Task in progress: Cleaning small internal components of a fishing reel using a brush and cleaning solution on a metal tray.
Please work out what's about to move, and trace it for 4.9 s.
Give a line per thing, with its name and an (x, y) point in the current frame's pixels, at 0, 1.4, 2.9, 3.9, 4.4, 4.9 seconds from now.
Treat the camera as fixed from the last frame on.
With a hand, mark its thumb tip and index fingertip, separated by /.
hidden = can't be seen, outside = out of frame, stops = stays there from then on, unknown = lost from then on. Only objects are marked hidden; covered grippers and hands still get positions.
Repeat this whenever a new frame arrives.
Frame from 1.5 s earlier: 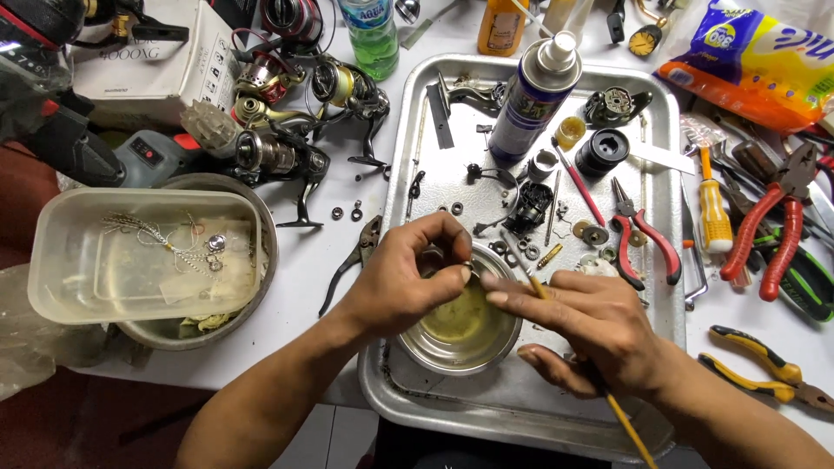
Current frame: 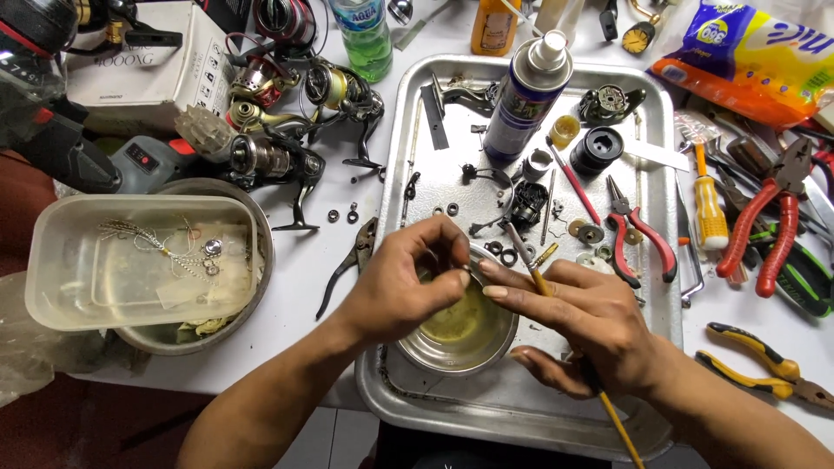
thin yellow-handled paintbrush: (576, 347) (581, 349) (574, 350) (578, 354) (581, 366) (582, 339)
right hand: (515, 349)/(496, 288) (519, 349)/(497, 297) (508, 344)/(493, 280) (507, 350)/(488, 303) (505, 360)/(484, 319) (511, 349)/(495, 301)

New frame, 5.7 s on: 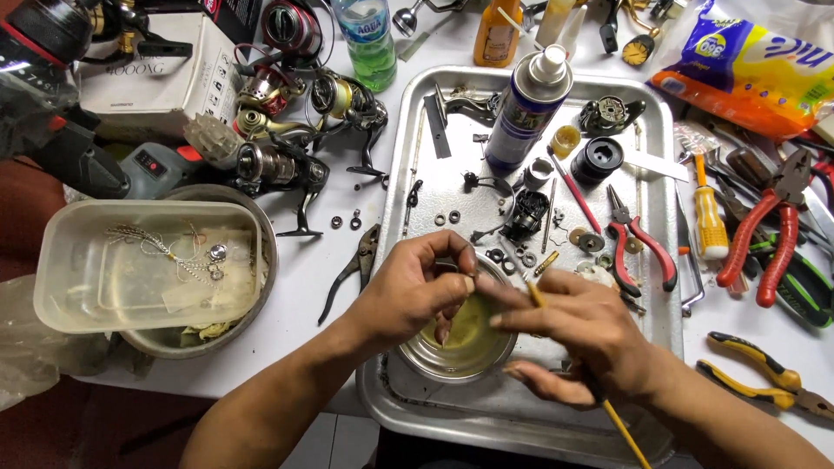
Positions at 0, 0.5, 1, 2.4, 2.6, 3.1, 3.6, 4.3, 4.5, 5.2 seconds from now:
thin yellow-handled paintbrush: (576, 360) (581, 367) (586, 356) (585, 368) (581, 364) (581, 365) (586, 368) (586, 383) (612, 346) (615, 347)
small metal ball bearing: (472, 275) (468, 270) (468, 269) (469, 272) (474, 278) (472, 275) (466, 269) (468, 271) (465, 273) (458, 302)
left hand: (473, 284)/(470, 279) (471, 278)/(467, 271) (471, 277)/(467, 268) (466, 281)/(467, 271) (476, 283)/(472, 279) (472, 280)/(469, 275) (472, 276)/(465, 271) (475, 279)/(467, 270) (471, 283)/(463, 272) (461, 327)/(440, 326)
right hand: (509, 363)/(497, 323) (513, 362)/(530, 351) (517, 362)/(539, 352) (512, 365)/(570, 356) (511, 362)/(526, 336) (509, 361)/(563, 350) (515, 366)/(556, 356) (507, 386)/(559, 371) (542, 341)/(570, 341) (535, 321)/(552, 329)

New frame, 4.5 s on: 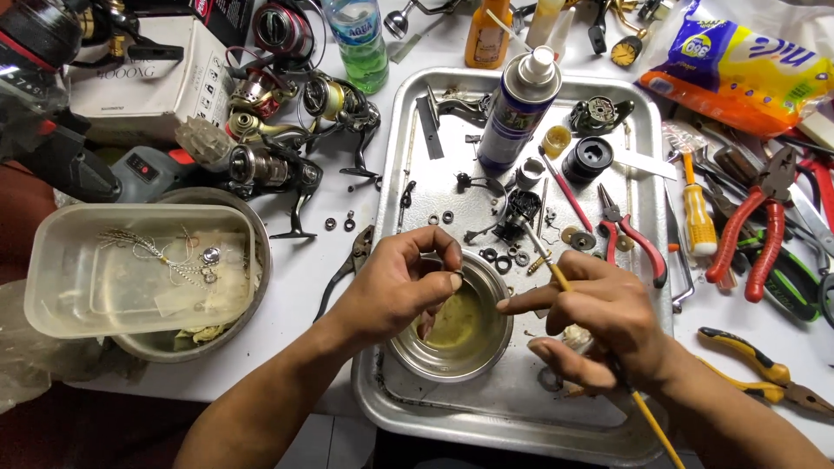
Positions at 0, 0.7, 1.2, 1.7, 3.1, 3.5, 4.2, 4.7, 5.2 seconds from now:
thin yellow-handled paintbrush: (601, 341) (604, 342) (613, 339) (652, 351) (647, 316) (634, 266) (613, 266) (611, 271) (609, 263)
small metal ball bearing: (456, 272) (450, 301) (447, 319) hidden (438, 298) stops
left hand: (462, 283)/(454, 271) (454, 327)/(433, 325) (448, 304)/(443, 288) (447, 326)/(443, 304) (437, 308)/(430, 292) (440, 296)/(466, 222) (444, 299)/(468, 204) stops
right hand: (532, 338)/(561, 337) (526, 318)/(543, 326) (535, 316)/(544, 319) (541, 305)/(520, 297) (514, 311)/(490, 301) (469, 311)/(473, 298) (461, 307)/(465, 293) (459, 302)/(463, 289) (458, 307)/(461, 297)

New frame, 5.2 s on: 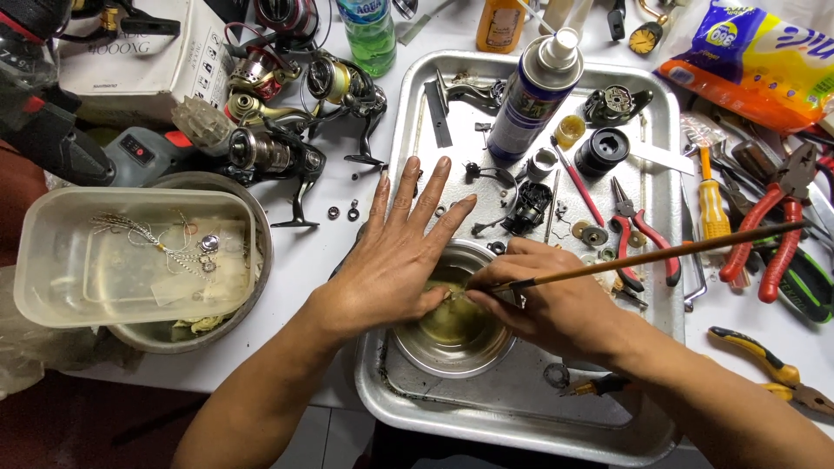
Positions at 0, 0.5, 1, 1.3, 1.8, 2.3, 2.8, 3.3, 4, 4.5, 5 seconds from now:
thin yellow-handled paintbrush: (628, 261) (626, 265) (626, 265) (625, 251) (630, 275) (624, 270) (610, 274) (622, 260) (623, 271) (662, 254) (678, 273)
left hand: (447, 292)/(473, 195) (447, 292)/(473, 192) (450, 291)/(472, 191) (446, 288)/(470, 187) (444, 295)/(468, 192) (443, 296)/(468, 192) (446, 298)/(466, 190) (450, 297)/(468, 188) (452, 294)/(467, 190) (450, 290)/(468, 246) (455, 302)/(439, 302)
right hand: (468, 302)/(470, 291) (469, 301)/(474, 289) (469, 298)/(473, 285) (473, 301)/(475, 289) (464, 300)/(470, 286) (465, 299)/(473, 289) (471, 303)/(471, 294) (469, 303)/(477, 294) (469, 305)/(476, 297) (483, 296)/(489, 285) (499, 304)/(504, 290)

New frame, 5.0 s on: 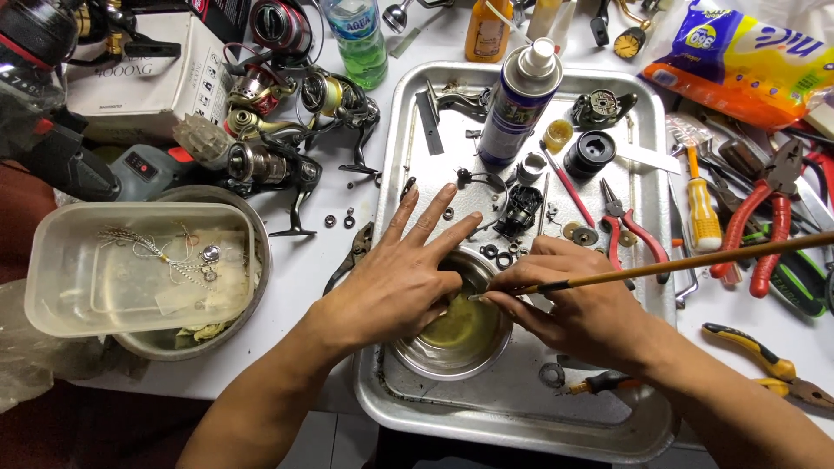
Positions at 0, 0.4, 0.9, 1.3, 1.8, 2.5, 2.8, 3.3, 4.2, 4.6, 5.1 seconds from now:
thin yellow-handled paintbrush: (658, 268) (663, 312) (660, 353) (656, 362) (576, 344) (563, 351) (563, 350) (561, 351) (551, 364) (564, 351) (567, 351)
small metal ball bearing: (454, 293) (463, 286) (480, 296) (471, 299) (453, 278) (459, 286) (459, 285) (458, 284) (454, 280) (453, 277) (449, 274)
left hand: (447, 304)/(432, 304) (458, 287)/(458, 278) (472, 295)/(470, 289) (460, 307)/(464, 296) (444, 291)/(450, 277) (452, 298)/(455, 284) (451, 298)/(454, 287) (451, 298)/(451, 285) (450, 294)/(448, 281) (448, 295)/(447, 279) (444, 288)/(446, 272)
right hand: (487, 304)/(492, 290) (499, 306)/(491, 294) (487, 305)/(485, 295) (482, 315)/(477, 304) (521, 322)/(488, 296) (525, 344)/(481, 308) (513, 346)/(478, 304) (506, 346)/(474, 305) (492, 357)/(534, 349) (505, 353)/(521, 345) (511, 334)/(542, 346)

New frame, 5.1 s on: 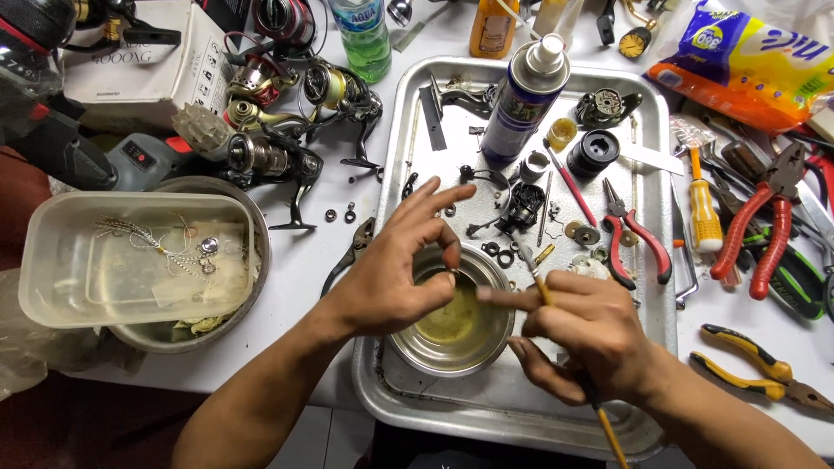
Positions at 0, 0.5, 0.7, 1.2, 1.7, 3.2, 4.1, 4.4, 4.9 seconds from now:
thin yellow-handled paintbrush: (572, 350) (563, 366) (560, 355) (565, 352) (573, 356) (567, 359) (558, 354) (551, 357) (552, 358)
right hand: (516, 332)/(546, 345) (507, 349)/(538, 355) (503, 349)/(502, 325) (507, 340)/(509, 328) (514, 329)/(551, 342) (500, 350)/(552, 354) (492, 352)/(507, 328) (486, 356)/(518, 342) (488, 358)/(526, 343)

